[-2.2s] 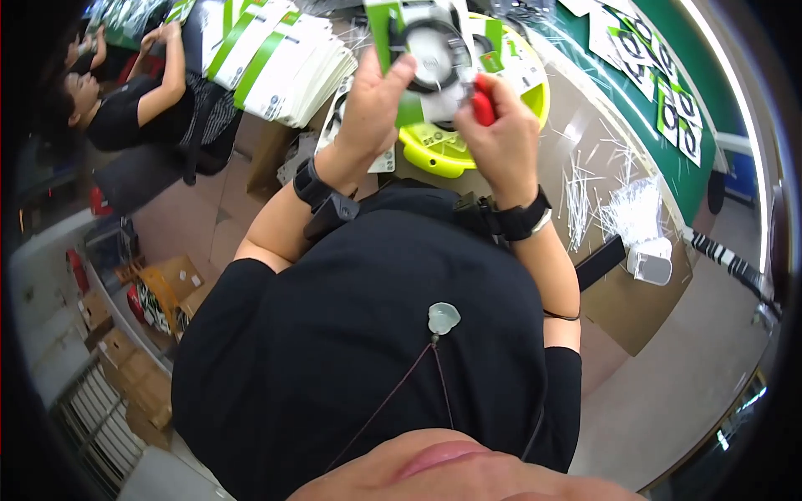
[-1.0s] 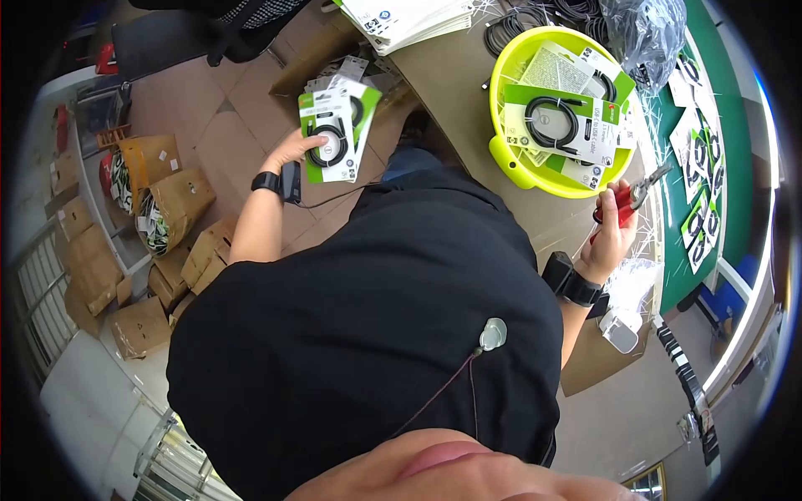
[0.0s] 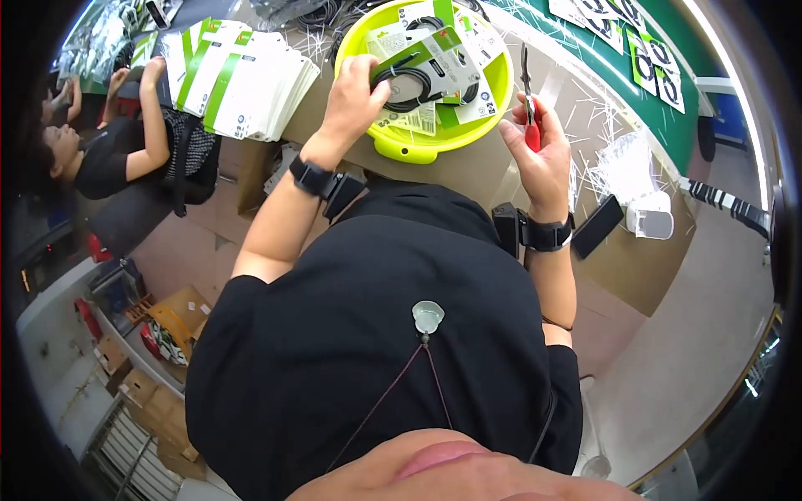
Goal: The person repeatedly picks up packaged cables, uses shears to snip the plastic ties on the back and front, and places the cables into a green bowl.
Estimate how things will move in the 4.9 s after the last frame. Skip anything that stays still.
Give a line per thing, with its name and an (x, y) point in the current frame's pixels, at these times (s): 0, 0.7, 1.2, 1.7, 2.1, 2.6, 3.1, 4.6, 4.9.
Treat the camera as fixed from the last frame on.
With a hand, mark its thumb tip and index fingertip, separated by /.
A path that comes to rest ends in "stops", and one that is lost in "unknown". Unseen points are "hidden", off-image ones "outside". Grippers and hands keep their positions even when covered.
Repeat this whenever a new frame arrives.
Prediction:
red-handled shears: (529, 110) (466, 95) (462, 95) (467, 103) (443, 105) (438, 116) (436, 88) (438, 96) (438, 98)
packaged black cable: (420, 75) (365, 60) (367, 64) (374, 67) (379, 63) (381, 66) (402, 78) (357, 33) (358, 31)
left hand: (388, 78)/(374, 59) (350, 51)/(415, 72) (346, 56)/(414, 73) (358, 59)/(423, 76) (364, 56)/(423, 61) (370, 66)/(421, 69) (386, 68)/(441, 82) (349, 47)/(347, 31) (347, 46)/(345, 29)
right hand: (505, 123)/(522, 97) (491, 135)/(500, 89) (487, 132)/(495, 84) (489, 139)/(493, 96) (475, 135)/(473, 85) (470, 144)/(465, 97) (471, 117)/(469, 67) (473, 127)/(471, 83) (472, 128)/(472, 86)

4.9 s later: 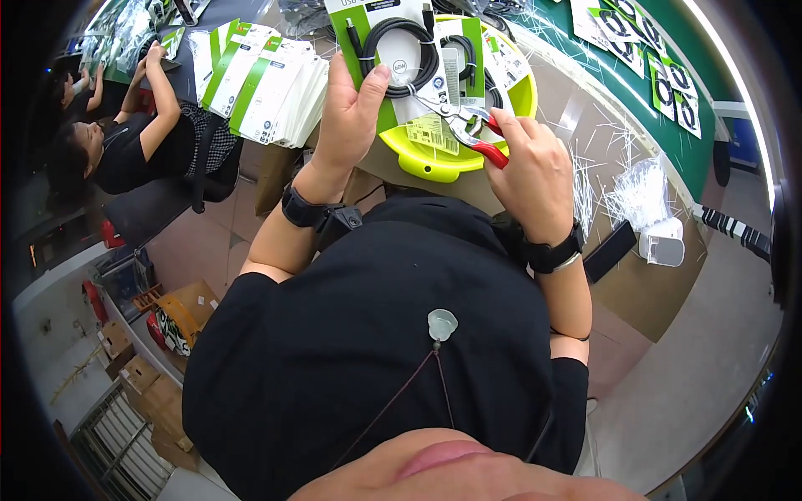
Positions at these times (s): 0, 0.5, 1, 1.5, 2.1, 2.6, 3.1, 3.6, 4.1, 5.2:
red-handled shears: (466, 123) (479, 121) (467, 112) (483, 107) (434, 88) (480, 84) (458, 97) (487, 85) (511, 118) (482, 128)
packaged black cable: (393, 53) (390, 52) (383, 55) (383, 59) (389, 72) (309, 96) (360, 129) (370, 155) stops
packaged black cable: (431, 133) (431, 133) (431, 133) (431, 133) (431, 133) (431, 133) (422, 104) (421, 85) (409, 88) (423, 91)
left hand: (381, 66)/(379, 47) (377, 60)/(382, 41) (371, 63)/(376, 39) (377, 68)/(383, 43) (394, 85)/(396, 59) (309, 118)/(305, 91) (352, 132)/(340, 123) (391, 106)/(401, 92) (377, 97)/(397, 85) (401, 91)/(418, 85)
right hand: (497, 154)/(499, 113) (490, 149)/(496, 112) (496, 144)/(500, 107) (482, 134)/(492, 101) (445, 115)/(453, 80) (472, 108)/(484, 84) (460, 108)/(476, 89) (460, 117)/(464, 105) (540, 149)/(547, 105) (515, 152)/(507, 104)

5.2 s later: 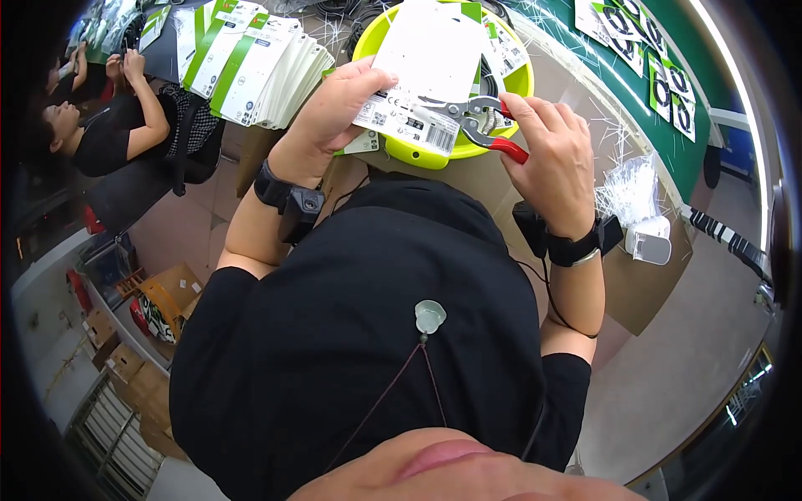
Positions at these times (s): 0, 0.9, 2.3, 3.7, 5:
red-handled shears: (479, 118) (475, 93) (461, 105) (436, 71) (508, 109)
packaged black cable: (424, 78) (436, 88) (380, 42) (336, 112) (333, 86)
packaged black cable: hidden hidden (427, 119) (427, 85) (408, 74)
left hand: (395, 74)/(412, 68) (410, 91)/(428, 78) (367, 44)/(369, 20) (328, 108)/(308, 89) (380, 85)/(398, 73)
right hand: (511, 144)/(508, 94) (508, 123)/(505, 78) (501, 138)/(499, 92) (446, 96)/(458, 79) (534, 138)/(541, 93)

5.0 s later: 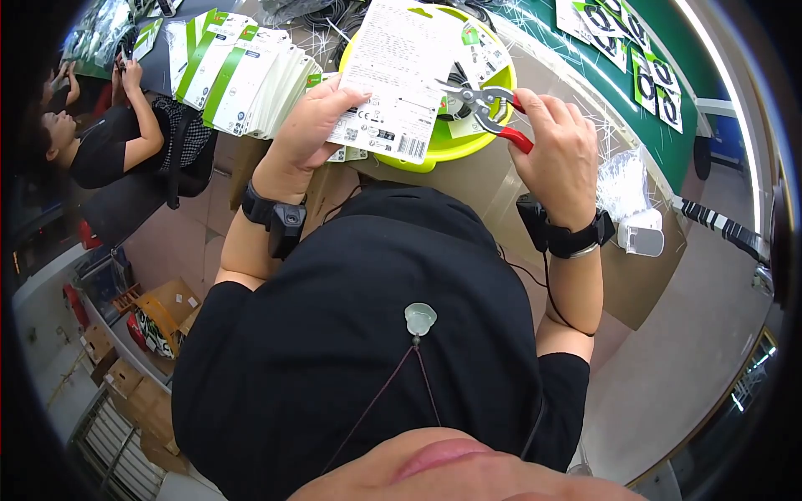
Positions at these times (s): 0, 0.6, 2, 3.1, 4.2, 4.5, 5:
red-handled shears: (489, 108) (516, 61) (467, 93) (463, 93) (475, 77) (492, 70) (450, 110)
packaged black cable: (392, 79) (422, 61) (431, 90) hidden (426, 66) (417, 66) (365, 50)
left hand: (365, 90)/(383, 79) (395, 86)/(404, 65) (401, 99)/(415, 86) unknown
right hand: (517, 134)/(520, 90) (481, 72)/(494, 57) (503, 117)/(503, 71) (501, 112)/(496, 72) (461, 110)/(469, 81) (452, 87)/(453, 64) (477, 134)/(480, 95)

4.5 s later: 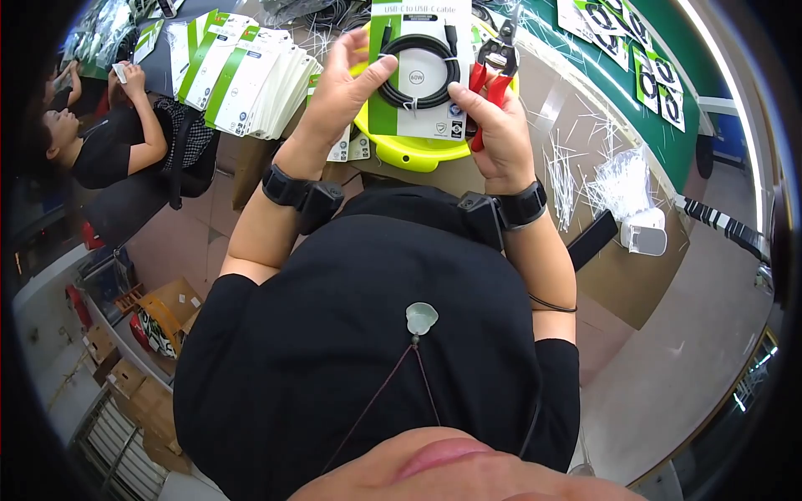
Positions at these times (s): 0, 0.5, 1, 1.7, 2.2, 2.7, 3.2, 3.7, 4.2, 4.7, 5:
red-handled shears: (494, 69) (452, 109) (440, 105) (410, 69) (361, 112) (475, 62) (431, 77) (411, 93) (481, 102) (453, 110) (457, 116)
packaged black cable: (419, 65) (336, 49) (316, 46) (345, 54) (312, 79) (284, 121) (316, 98) stops
packaged black cable: hidden (423, 55) (423, 55) (423, 55) (423, 55) (423, 55) (400, 72) (411, 99) (341, 78) (353, 89) (359, 91)
left hand: (392, 60)/(394, 37) (356, 51)/(365, 31) (353, 49)/(355, 28) (366, 50)/(371, 25) (360, 94)/(365, 66) (297, 125)/(297, 114) (370, 83)/(359, 68) (405, 85)/(434, 94) (352, 61)/(401, 71) (359, 79)/(398, 77) (361, 79)/(407, 82)
right hand: (454, 86)/(455, 64) (480, 133)/(482, 94) (469, 133)/(471, 95) (429, 96)/(438, 56) (401, 121)/(389, 94) (459, 70)/(474, 57) (427, 96)/(440, 82) (409, 118)/(413, 93) (502, 136)/(510, 92) (482, 141)/(485, 95) (483, 147)/(484, 104)

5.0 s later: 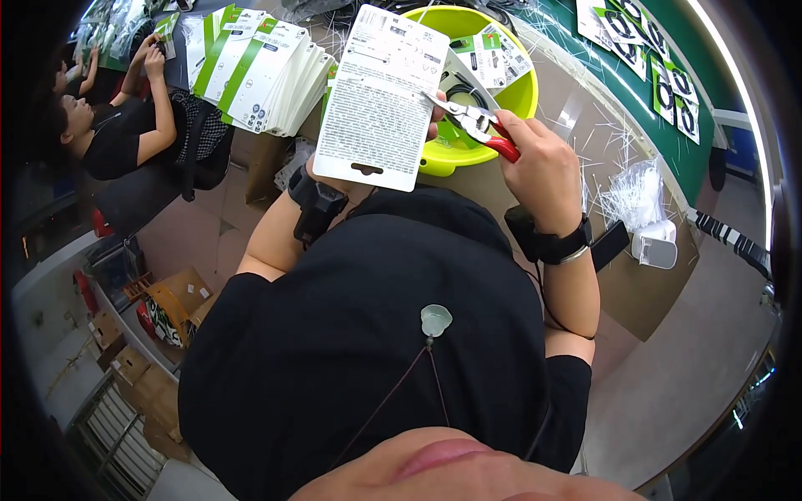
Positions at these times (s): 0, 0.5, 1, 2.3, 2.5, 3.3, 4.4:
red-handled shears: (476, 123) (486, 94) (480, 109) (487, 102) (477, 100) (443, 92) (489, 85)
packaged black cable: (381, 98) (393, 113) (394, 112) (410, 99) (404, 94) (416, 119) (336, 109)
packaged black cable: (464, 88) (464, 88) (464, 88) (464, 88) (464, 88) hidden (439, 62)
left hand: (382, 82)/(428, 87) (382, 79)/(443, 96) (388, 83)/(437, 92) (396, 93)/(403, 64) (396, 96)/(394, 60) (409, 129)/(416, 99) (418, 72)/(432, 68)
right hand: (501, 156)/(504, 112) (516, 126)/(519, 77) (510, 130)/(513, 80) (515, 131)/(520, 92) (503, 131)/(509, 91) (457, 113)/(457, 74) (470, 106)/(483, 81)

